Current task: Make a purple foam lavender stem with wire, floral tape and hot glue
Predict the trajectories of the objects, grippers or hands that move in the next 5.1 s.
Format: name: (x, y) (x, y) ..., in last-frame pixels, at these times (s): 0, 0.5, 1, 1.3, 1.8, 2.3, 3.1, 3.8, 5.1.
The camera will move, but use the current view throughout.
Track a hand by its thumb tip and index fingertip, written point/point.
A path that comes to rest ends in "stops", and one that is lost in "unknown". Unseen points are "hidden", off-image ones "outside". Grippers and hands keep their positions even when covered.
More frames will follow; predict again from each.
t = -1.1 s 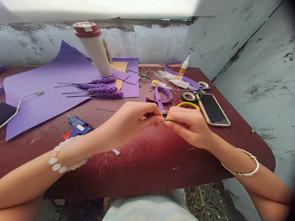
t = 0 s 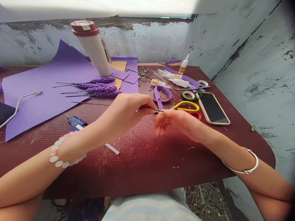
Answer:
green wire stem: (138, 109) (159, 120) (114, 106) (158, 113) (107, 112) (93, 89) (110, 101) (106, 104) (92, 107)
scissors with yellow and red handles: (182, 109) (182, 109) (182, 109) (182, 109) (182, 109) (182, 109) (182, 109) (182, 109) (183, 88)
left hand: (151, 110)/(153, 112) (160, 121)/(157, 126) (154, 113)/(154, 119) (157, 115)/(153, 123) (155, 115)/(154, 121) (160, 123)/(154, 126) (155, 114)/(156, 121) (154, 114)/(152, 122) (131, 108)/(132, 109)
right hand: (166, 109)/(158, 127) (162, 121)/(161, 124) (162, 109)/(163, 125) (164, 121)/(161, 115) (164, 116)/(162, 118) (165, 121)/(175, 129) (162, 114)/(166, 126) (159, 113)/(164, 124) (182, 91)/(181, 91)

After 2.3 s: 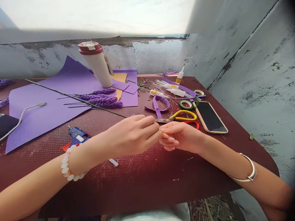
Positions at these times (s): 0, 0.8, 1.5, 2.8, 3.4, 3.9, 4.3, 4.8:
green wire stem: (94, 106) (109, 115) (106, 118) (93, 121) (93, 121) (93, 121) (102, 113) (103, 114)
long fringed purple strip: (157, 105) (157, 105) (157, 105) (157, 105) (157, 105) (157, 105) (154, 108) (154, 117)
scissors with yellow and red handles: (179, 118) (179, 118) (179, 118) (178, 100) (193, 122) (195, 120) stops
left hand: (157, 134)/(151, 137) (152, 125)/(153, 132) (151, 125)/(150, 132) (130, 118)/(131, 119) (131, 119)/(127, 111) (127, 118)/(129, 118) (133, 122)/(130, 124) (148, 120)/(146, 111)
right hand: (162, 133)/(172, 140) (159, 125)/(164, 137) (156, 124)/(161, 135) (178, 101)/(177, 102) (177, 103)/(184, 105) (155, 114)/(160, 109) (161, 114)/(159, 115) (163, 117)/(163, 116)

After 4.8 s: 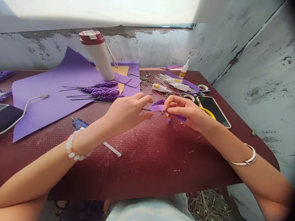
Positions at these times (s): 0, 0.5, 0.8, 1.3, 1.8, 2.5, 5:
green wire stem: (108, 103) (149, 112) (154, 112) (136, 119) (107, 142) (117, 149) hidden
long fringed purple strip: (160, 107) (163, 105) (166, 104) (165, 109) (164, 110) (165, 112) (164, 123)
left hand: (152, 113)/(150, 104) (154, 108)/(157, 107) (163, 114)/(161, 112) (165, 92)/(171, 99) (111, 120)/(120, 114) (161, 107)/(157, 110) (154, 116)/(153, 127)
right hand: (167, 109)/(167, 109) (164, 111)/(169, 115) (168, 109)/(171, 114) (171, 110)/(171, 112) (172, 108)/(172, 111) (169, 113)/(170, 116) (105, 141)/(100, 153)

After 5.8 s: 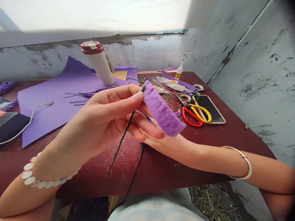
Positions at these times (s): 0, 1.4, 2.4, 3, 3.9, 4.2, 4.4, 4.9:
green wire stem: (125, 132) (83, 135) (134, 124) (132, 123) (129, 123) (129, 123) (129, 122) (127, 120)
long fringed purple strip: (164, 114) (145, 161) (159, 157) (157, 156) (157, 152) (159, 158) (158, 160) (163, 161)
blue hot glue gun: (150, 121) (154, 128) (177, 111) (158, 118) (159, 124) stops
left hand: (142, 97)/(155, 105) (150, 131)/(146, 132) (154, 119)/(151, 121) (151, 117)/(149, 119) (147, 113)/(146, 115) (147, 113)/(146, 115) (147, 112)/(147, 115) (145, 110)/(144, 112)
right hand: (150, 134)/(139, 133) (161, 149)/(154, 142) (165, 113)/(165, 113) (158, 116)/(159, 135) (161, 170)/(156, 160) (158, 174)/(157, 162) (157, 170)/(158, 163) (157, 159)/(161, 158)

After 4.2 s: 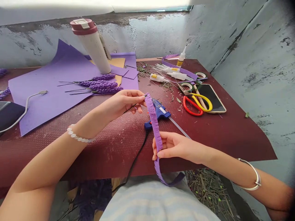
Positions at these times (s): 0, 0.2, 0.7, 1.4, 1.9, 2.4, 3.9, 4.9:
green wire stem: (128, 110) (128, 110) (126, 107) (126, 107) (131, 115) (119, 126) (152, 112) (151, 111)
long fringed purple strip: (159, 144) (158, 146) (162, 147) (159, 154) (161, 157) (161, 154) (161, 147) (170, 146)
blue hot glue gun: (159, 113) (159, 113) (159, 113) (159, 113) (159, 113) (159, 113) (184, 109) (186, 128)
left hand: (147, 100)/(146, 102) (147, 99)/(146, 102) (145, 96)/(144, 98) (145, 96)/(144, 98) (153, 110)/(149, 111) (153, 109)/(148, 110) (157, 114)/(156, 116) (155, 112)/(155, 115)
right hand: (158, 158)/(156, 148) (157, 155)/(158, 149) (157, 145)/(161, 144) (158, 159)/(161, 154) (165, 135)/(161, 121) (163, 127)/(162, 115) (177, 119)/(180, 112) (171, 129)/(169, 135)

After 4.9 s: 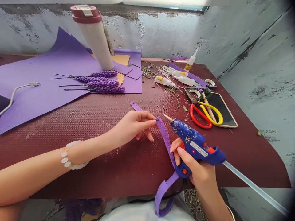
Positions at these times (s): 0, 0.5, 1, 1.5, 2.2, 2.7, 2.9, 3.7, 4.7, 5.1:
blue hot glue gun: (194, 145) (188, 145) (193, 146) (197, 138) (184, 145) (186, 147) (186, 147) (189, 146) (190, 146) (188, 147)
right hand: (177, 146)/(173, 152) (172, 149)/(170, 155) (175, 147)/(172, 152) (182, 140)/(178, 138) (171, 148)/(172, 151) (172, 148)/(172, 149) (171, 149)/(171, 149) (173, 149)/(175, 146) (174, 149)/(176, 146) (174, 149)/(175, 155)

